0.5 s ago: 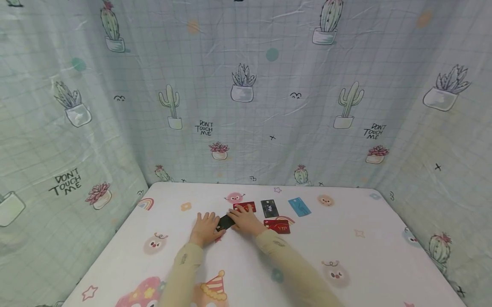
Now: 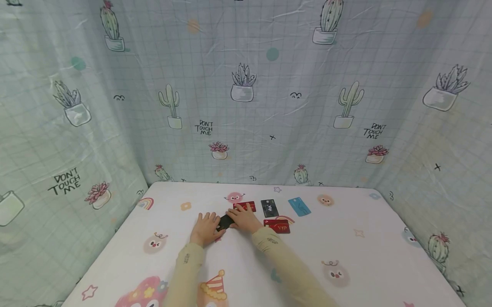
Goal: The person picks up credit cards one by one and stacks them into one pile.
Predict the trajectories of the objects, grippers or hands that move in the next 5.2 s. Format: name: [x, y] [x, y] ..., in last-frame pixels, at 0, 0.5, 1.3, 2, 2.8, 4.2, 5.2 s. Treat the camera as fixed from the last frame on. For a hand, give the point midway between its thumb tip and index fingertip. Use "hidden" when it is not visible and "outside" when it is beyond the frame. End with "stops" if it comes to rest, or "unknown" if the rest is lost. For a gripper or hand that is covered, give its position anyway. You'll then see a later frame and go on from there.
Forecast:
plain black card: [226, 222] [226, 221] [225, 223] [225, 223] [225, 223] [229, 224] [244, 225]
left hand: [220, 225] [220, 226] [219, 225] [218, 226] [219, 226] [222, 226] [236, 228]
right hand: [226, 221] [227, 222] [226, 223] [227, 224] [227, 224] [230, 224] [244, 227]

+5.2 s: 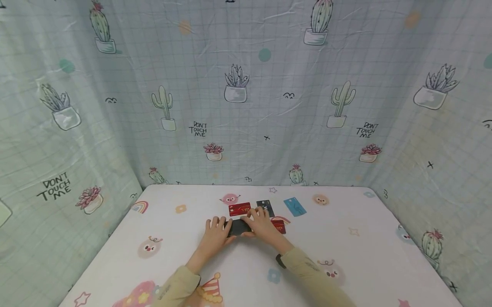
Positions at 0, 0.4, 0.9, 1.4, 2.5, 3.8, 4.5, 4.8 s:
plain black card: [239, 227] [244, 230] [250, 229] [254, 229] [263, 228] [272, 225] stops
left hand: [232, 230] [236, 232] [241, 232] [245, 231] [251, 231] [261, 228] stops
right hand: [240, 228] [245, 230] [251, 231] [255, 231] [268, 230] [278, 227] stops

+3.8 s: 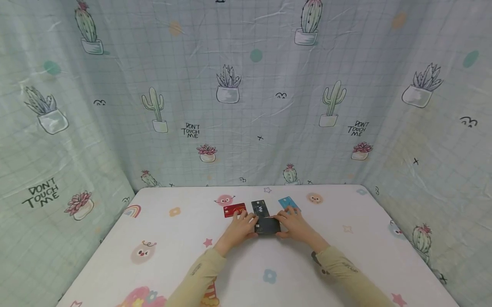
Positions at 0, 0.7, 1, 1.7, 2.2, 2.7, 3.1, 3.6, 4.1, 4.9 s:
right hand: [273, 227] [274, 226] [274, 226] [274, 227] [274, 228] [274, 228] [274, 228] [274, 228] [271, 227] [261, 224]

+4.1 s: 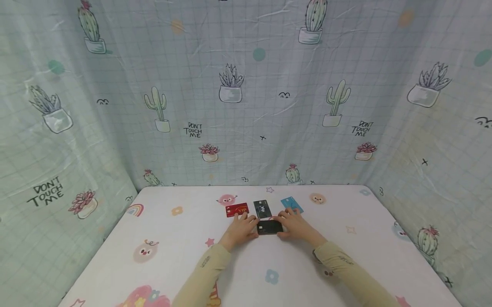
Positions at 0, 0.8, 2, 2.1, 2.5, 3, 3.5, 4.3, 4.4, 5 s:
left hand: [257, 229] [251, 225] [229, 215] [228, 215] [230, 211] [232, 212] [231, 214] [231, 217] stops
right hand: [274, 227] [263, 224] [243, 213] [242, 212] [239, 208] [239, 211] [240, 212] [240, 216] stops

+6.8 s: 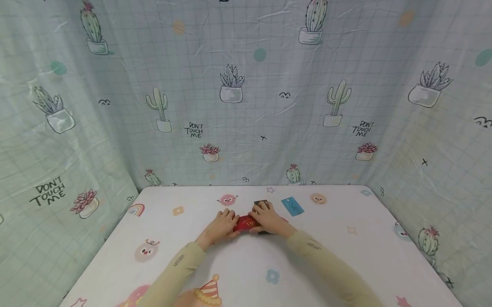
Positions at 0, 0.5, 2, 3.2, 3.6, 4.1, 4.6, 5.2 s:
red VIP card: [245, 223] [251, 225] [266, 225] [270, 221] [270, 223] stops
left hand: [237, 226] [243, 227] [256, 226] [262, 224] [261, 225] [262, 227] stops
right hand: [248, 224] [253, 226] [271, 225] [277, 222] [276, 224] [276, 226] stops

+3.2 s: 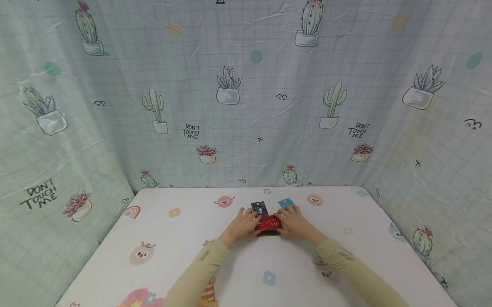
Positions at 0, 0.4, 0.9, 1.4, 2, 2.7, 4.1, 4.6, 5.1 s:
left hand: [259, 225] [258, 227] [259, 229] [258, 230] [259, 231] [259, 232] [254, 224] [248, 220] [244, 215]
right hand: [274, 224] [273, 225] [273, 227] [272, 229] [273, 229] [272, 230] [267, 216] [260, 211] [257, 210]

